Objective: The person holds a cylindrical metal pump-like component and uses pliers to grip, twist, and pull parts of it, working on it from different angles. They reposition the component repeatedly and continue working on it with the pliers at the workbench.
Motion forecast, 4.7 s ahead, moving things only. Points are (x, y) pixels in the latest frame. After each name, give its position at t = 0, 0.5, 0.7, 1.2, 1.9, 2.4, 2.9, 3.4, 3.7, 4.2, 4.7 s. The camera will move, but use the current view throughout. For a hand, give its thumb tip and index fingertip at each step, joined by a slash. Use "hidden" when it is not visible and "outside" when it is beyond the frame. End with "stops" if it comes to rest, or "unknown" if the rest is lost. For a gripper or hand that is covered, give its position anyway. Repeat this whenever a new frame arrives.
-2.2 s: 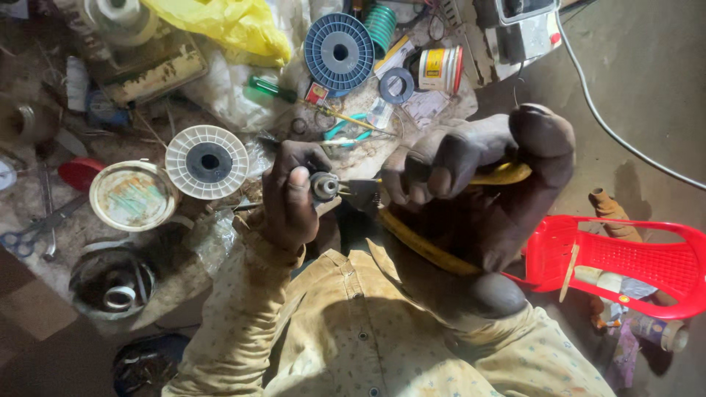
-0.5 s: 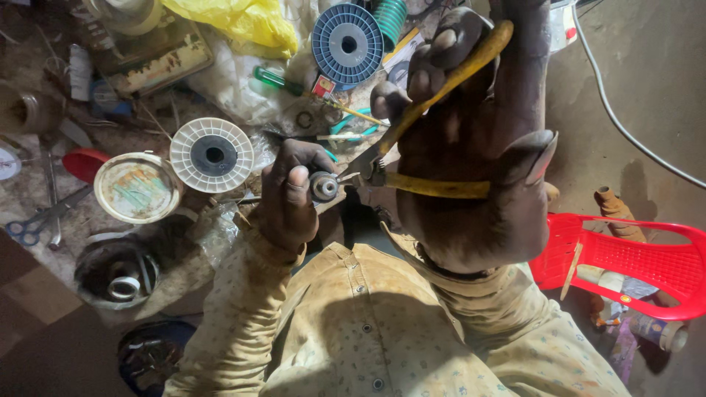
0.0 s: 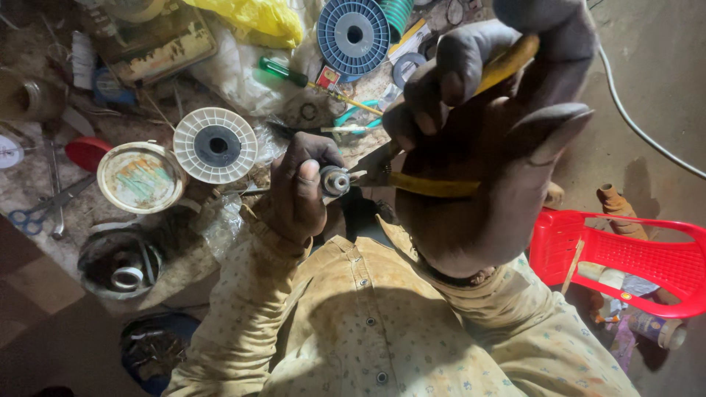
cylindrical metal rotor with shaft: (334, 182) (334, 182) (336, 183) (338, 182) (342, 180) (334, 178) (326, 174) (321, 171) (318, 171) (309, 174) (300, 176)
yellow-handled cutting pliers: (425, 154) (414, 153) (414, 159) (418, 173) (408, 197) (412, 177) (418, 183) (371, 179) (365, 182) (347, 190) (339, 193)
left hand: (310, 162)/(334, 157) (309, 161)/(334, 156) (312, 163)/(336, 156) (312, 162)/(336, 155) (317, 158)/(338, 153) (308, 163)/(334, 154) (323, 181)/(322, 151) (334, 186)/(312, 148) (333, 186)/(308, 144) (317, 185)/(297, 152) (301, 190)/(293, 158)
right hand: (598, 129)/(513, 41) (601, 129)/(510, 66) (600, 124)/(509, 74) (625, 123)/(518, 91) (609, 175)/(517, 125) (588, 152)/(512, 95) (363, 176)/(362, 140) (328, 190)/(333, 153) (329, 188)/(331, 156) (313, 186)/(316, 170) (304, 189)/(312, 176)

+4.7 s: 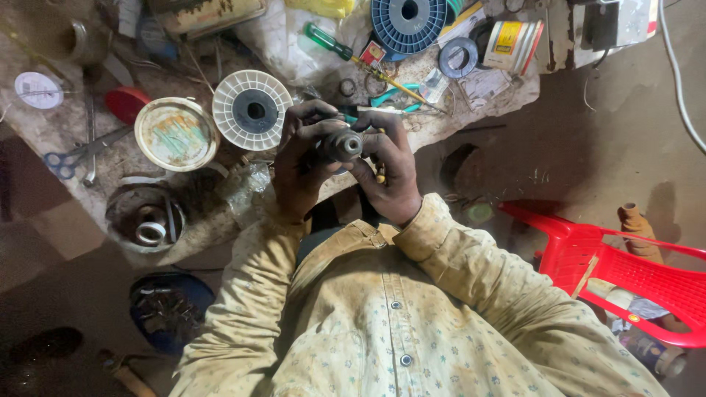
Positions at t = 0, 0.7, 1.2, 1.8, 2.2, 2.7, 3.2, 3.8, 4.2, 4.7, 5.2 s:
cylindrical metal rotor with shaft: (343, 146) (325, 172) (330, 165) (333, 160) (331, 156) (329, 150) (331, 158) (329, 150) stops
yellow-handled cutting pliers: (379, 168) (358, 190) (364, 196) (362, 194) (360, 194) (355, 188) (366, 193) (368, 193) (361, 195) (366, 193) (366, 179)
left hand: (344, 160)/(340, 125) (310, 158)/(314, 140) (311, 148)/(315, 132) (309, 153)/(311, 137) (307, 146)/(308, 133) (308, 142)/(309, 127) (307, 160)/(304, 144) (318, 156)/(317, 141) (329, 170)/(322, 146) (336, 168)/(324, 138) (338, 180)/(324, 145)
right hand: (343, 160)/(354, 146) (332, 190)/(337, 164) (343, 179)/(354, 126) (347, 168)/(346, 139) (344, 174)/(346, 132) (342, 168)/(341, 127) (347, 169)/(343, 142) (340, 171)/(340, 133) (338, 172)/(339, 129) (341, 168)/(341, 127) (348, 158)/(343, 131)

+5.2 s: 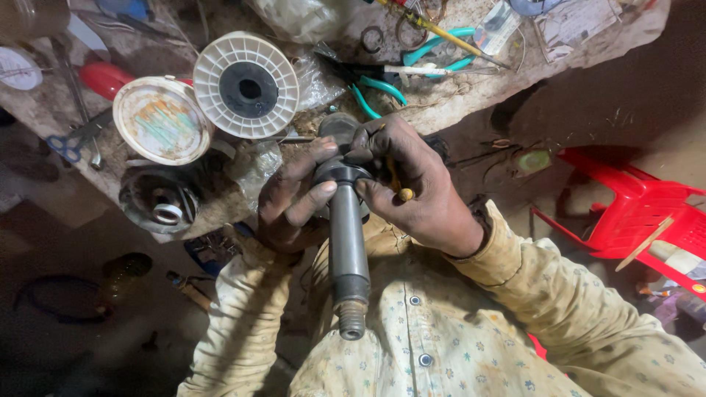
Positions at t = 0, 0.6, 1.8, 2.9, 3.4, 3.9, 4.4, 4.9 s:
cylindrical metal rotor with shaft: (343, 179) (338, 177) (336, 182) (303, 170) (294, 168) (315, 160) (333, 161) (333, 165)
yellow-handled cutting pliers: (397, 182) (396, 176) (485, 98) (447, 107) (447, 107) (447, 107) (447, 107) hidden
green-handled screwdriver: (417, 20) (417, 20) (417, 20) (417, 20) (440, 13) (440, 99) (422, 82) (380, 119)
left hand: (356, 209)/(332, 182) (335, 190)/(323, 180) (356, 210)/(339, 173) (346, 189)/(310, 165) (337, 181)/(293, 154) (356, 175)/(296, 143) (369, 177)/(312, 144) (373, 179)/(320, 155)
right hand: (368, 186)/(361, 154) (368, 190)/(353, 150) (597, 75)/(546, 49) (454, 57)/(481, 19) (433, 19)/outside (592, 9)/(525, 42) (567, 25)/(514, 51) (485, 70)/(457, 77)

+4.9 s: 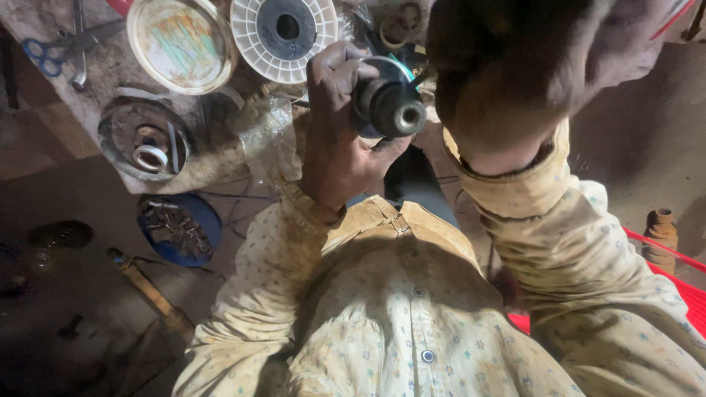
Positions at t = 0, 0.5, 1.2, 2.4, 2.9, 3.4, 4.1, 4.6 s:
cylindrical metal rotor with shaft: (386, 99) (393, 102) (391, 97) (392, 90) (391, 93) (379, 100) (377, 146) (376, 143)
green-handled screwdriver: (428, 73) (432, 67) (435, 66) hidden hidden (425, 75) (445, 36) (451, 34)
left hand: (418, 127)/(382, 79) (414, 127)/(377, 70) (412, 128)/(368, 75) (418, 122)/(369, 71) (419, 122)/(371, 71) (412, 127)/(366, 74) (403, 181)/(368, 126) (404, 179)/(375, 119)
right hand: (586, 4)/(548, 15) outside/(510, 3) outside/(518, 1) outside unknown

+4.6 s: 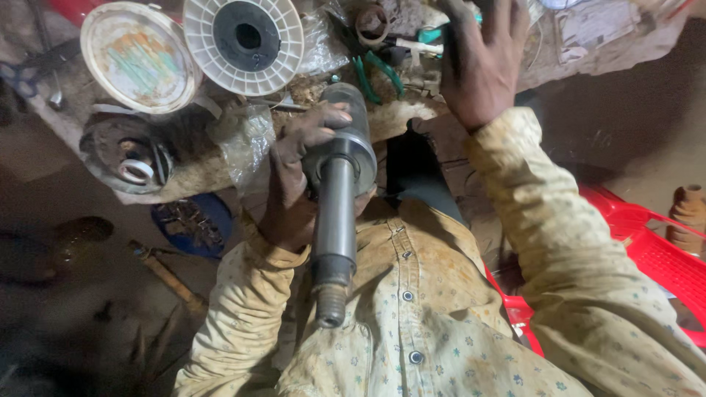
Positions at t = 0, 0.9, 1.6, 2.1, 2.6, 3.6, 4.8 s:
cylindrical metal rotor with shaft: (340, 157) (332, 138) (333, 149) (339, 147) (349, 146) (348, 166) (399, 170)
teal-handled long-nose pliers: (366, 61) (366, 61) (356, 67) (427, 141) (427, 226) (410, 253) (440, 260)
left hand: (375, 189)/(333, 135) (367, 172)/(341, 122) (352, 178)/(332, 121) (364, 175)/(338, 122) (368, 176)/(344, 127) (369, 204)/(349, 152) (400, 180)/(394, 147)
right hand: (458, 20)/outside (443, 106)/(446, 55) (368, 89)/(366, 22) (428, 142)/(420, 124) (448, 222)/(424, 211) (432, 239)/(414, 234) (467, 237)/(455, 233)

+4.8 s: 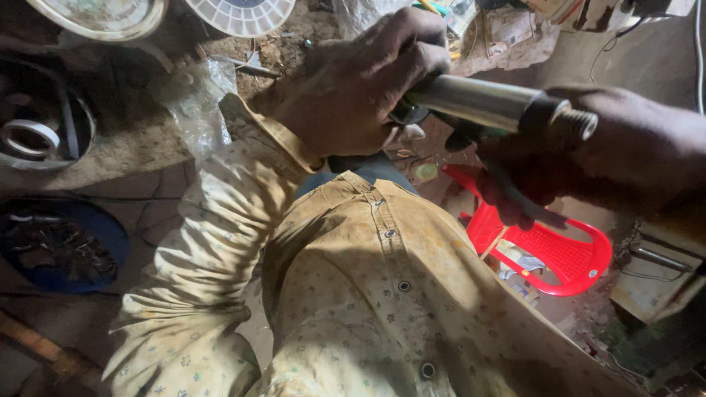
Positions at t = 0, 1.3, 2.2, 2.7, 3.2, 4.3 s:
cylindrical metal rotor with shaft: (425, 94) (377, 120) (367, 113) (360, 110) (363, 104) (357, 109)
teal-handled long-nose pliers: (491, 154) (452, 185) (447, 168) (438, 167) (427, 170) (420, 170)
left hand: (414, 113)/(435, 60) (393, 153)/(389, 135) (392, 151)/(372, 131) (388, 154)/(370, 124) (393, 152)/(372, 119) (385, 151)/(379, 133)
right hand: (509, 133)/(469, 157) (446, 223)/(425, 218) (434, 218)/(424, 206) (431, 225)/(420, 206) (430, 241)/(428, 206) (439, 217)/(424, 210)

